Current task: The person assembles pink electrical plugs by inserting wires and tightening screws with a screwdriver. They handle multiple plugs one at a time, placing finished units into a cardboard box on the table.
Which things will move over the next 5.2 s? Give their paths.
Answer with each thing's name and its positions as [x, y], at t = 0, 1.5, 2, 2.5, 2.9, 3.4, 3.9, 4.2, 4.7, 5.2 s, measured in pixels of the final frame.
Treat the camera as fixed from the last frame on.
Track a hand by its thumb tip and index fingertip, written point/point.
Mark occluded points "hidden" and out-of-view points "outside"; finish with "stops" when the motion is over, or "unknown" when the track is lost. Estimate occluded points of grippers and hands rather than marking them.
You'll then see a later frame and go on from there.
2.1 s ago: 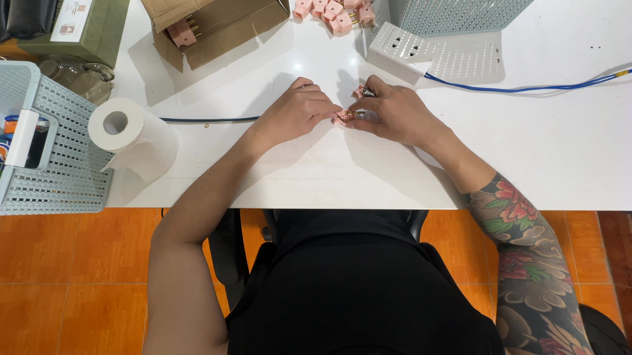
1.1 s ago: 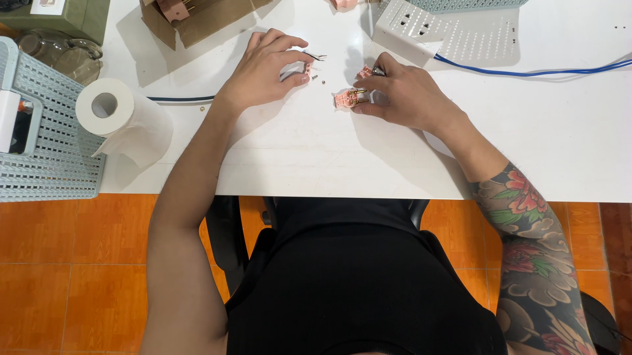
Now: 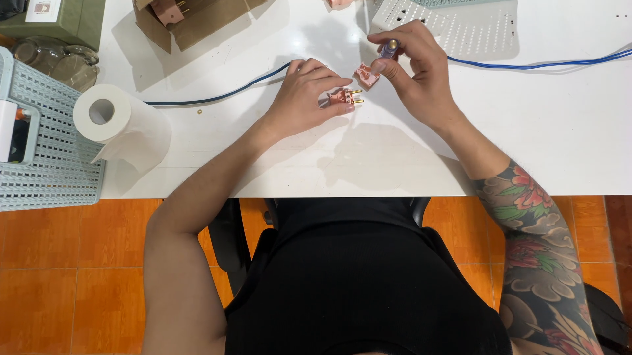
clear-handled screwdriver: [387, 52] [366, 72] [365, 70] [365, 70] [361, 69] [354, 74] stops
left hand: [352, 107]/[351, 85] [352, 105]/[342, 100] [352, 106]/[343, 98] [353, 105]/[344, 100] [352, 105]/[342, 98] [352, 105]/[336, 103] stops
right hand: [374, 59]/[371, 41] [358, 79]/[357, 63] [356, 76]/[363, 59] [352, 80]/[364, 62] [348, 78]/[353, 42] [344, 82]/[344, 53] [356, 73]/[350, 48] [347, 79]/[348, 53] [356, 72]/[347, 52] [363, 65]/[347, 54]

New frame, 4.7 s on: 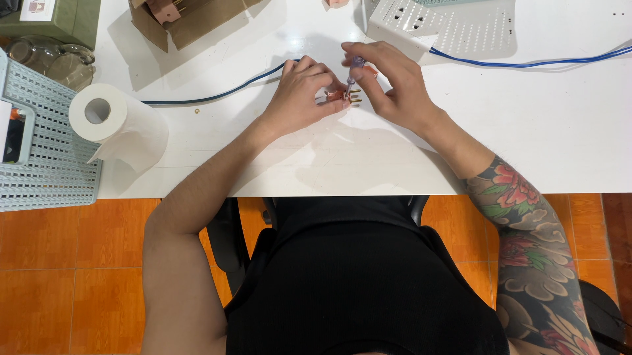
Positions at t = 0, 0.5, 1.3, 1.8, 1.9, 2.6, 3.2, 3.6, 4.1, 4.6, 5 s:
pink plug cover: [370, 73] [370, 73] [370, 73] [363, 67] [355, 66] [345, 75] [340, 94] stops
clear-handled screwdriver: [354, 71] [355, 70] [396, 31] [392, 45] [386, 47] [380, 50] [367, 63] stops
left hand: [351, 104]/[339, 99] [351, 104]/[337, 100] [348, 103]/[347, 83] [345, 91]/[345, 70] [341, 80]/[342, 54] [332, 69]/[336, 45] [310, 75]/[308, 75] [300, 68]/[304, 65] [317, 73]/[315, 76] [319, 73]/[314, 80] [339, 82]/[334, 86]
right hand: [354, 70]/[345, 49] [362, 62]/[345, 51] [384, 51]/[363, 43] [366, 73]/[370, 65] [360, 70]/[361, 58] [348, 89]/[353, 58] [346, 106]/[348, 87] [345, 106]/[348, 85] [347, 107]/[351, 86] [346, 105]/[352, 87] [341, 106]/[349, 88]

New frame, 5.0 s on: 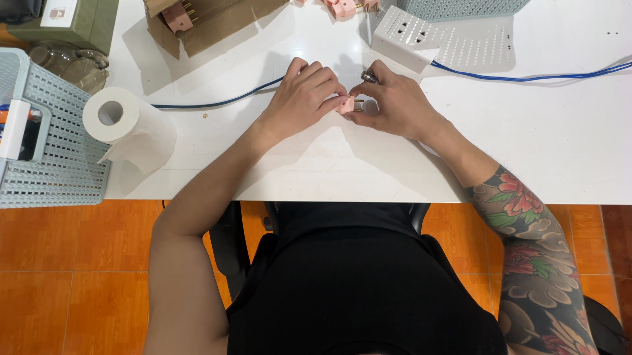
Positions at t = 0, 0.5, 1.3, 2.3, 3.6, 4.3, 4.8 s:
pink plug body with brass pins: [348, 106] [348, 99] [350, 97] [293, 21] [347, 72] [344, 70] [345, 67]
pink plug cover: [346, 105] [347, 98] [349, 96] [294, 23] [347, 73] [344, 71] [344, 68]
clear-handled screwdriver: [368, 76] [374, 71] [377, 67] [324, 62] [382, 61] stops
left hand: [344, 91]/[338, 95] [355, 109]/[352, 89] [347, 95]/[346, 90] [290, 33]/[294, 24] [346, 84]/[350, 75] [348, 84]/[349, 77] [340, 78]/[345, 72]
right hand: [345, 114]/[352, 97] [353, 110]/[357, 90] [351, 110]/[357, 89] [312, 81]/[314, 80] [353, 79]/[351, 75] [354, 77]/[354, 75] [379, 63]/[382, 31]

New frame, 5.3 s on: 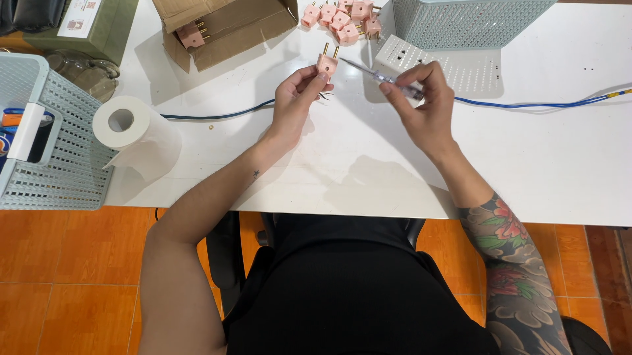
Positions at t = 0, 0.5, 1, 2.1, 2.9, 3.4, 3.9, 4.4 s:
pink plug body with brass pins: [327, 64] [330, 64] [331, 65] [330, 64] [335, 67] stops
clear-handled screwdriver: [387, 81] [374, 96] [367, 92] [367, 90] [367, 94] [365, 91] [364, 92] [368, 96]
left hand: [324, 75]/[326, 68] [327, 76]/[328, 69] [328, 77]/[328, 69] [326, 80]/[323, 74] [333, 86]/[328, 76] stops
right hand: [385, 85]/[404, 86] [368, 97]/[367, 90] [369, 96]/[362, 90] [366, 95]/[372, 92] [360, 97]/[365, 92] [363, 94]/[363, 92] [369, 88]/[358, 96] [359, 100]/[362, 92]

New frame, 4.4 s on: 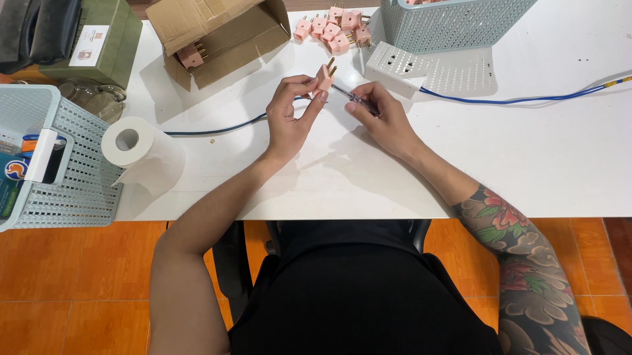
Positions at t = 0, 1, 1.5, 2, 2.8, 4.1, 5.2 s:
pink plug body with brass pins: [325, 78] [323, 76] [323, 76] [323, 77] [320, 71] [324, 79] [249, 49]
pink plug cover: [323, 79] [321, 76] [321, 77] [321, 78] [318, 72] [322, 80] [248, 50]
clear-handled screwdriver: [357, 101] [350, 98] [351, 99] [349, 104] [347, 100] [358, 100] [365, 114]
left hand: [324, 97]/[319, 87] [320, 94]/[317, 85] [320, 92]/[317, 83] [320, 92]/[316, 83] [316, 85]/[315, 78] [323, 91]/[323, 87] [269, 80]/[241, 59]
right hand: [349, 106]/[352, 97] [353, 99]/[350, 102] [351, 103]/[349, 108] [352, 102]/[342, 118] [349, 102]/[341, 114] [356, 100]/[353, 97] [257, 51]/[261, 54]

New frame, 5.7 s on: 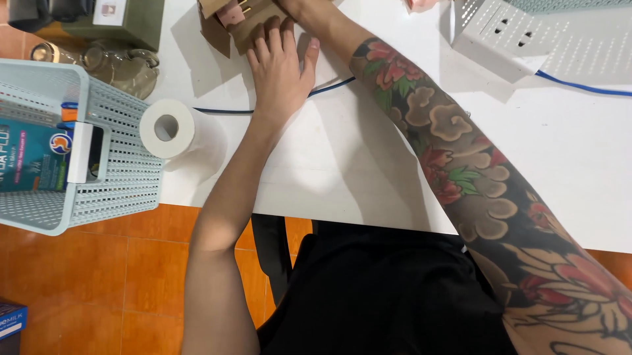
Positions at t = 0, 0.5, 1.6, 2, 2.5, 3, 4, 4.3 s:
dark blue cable with stripped ends: [247, 111] [247, 111] [299, 103] [308, 111] [310, 115] [307, 121] [303, 110] [301, 105]
left hand: [312, 43]/[289, 24] [313, 48]/[293, 29] [406, 86]/[389, 96] [417, 97]/[406, 101] [423, 106]/[415, 102] [422, 107]/[415, 104] [426, 103]/[423, 96] [431, 103]/[423, 94]

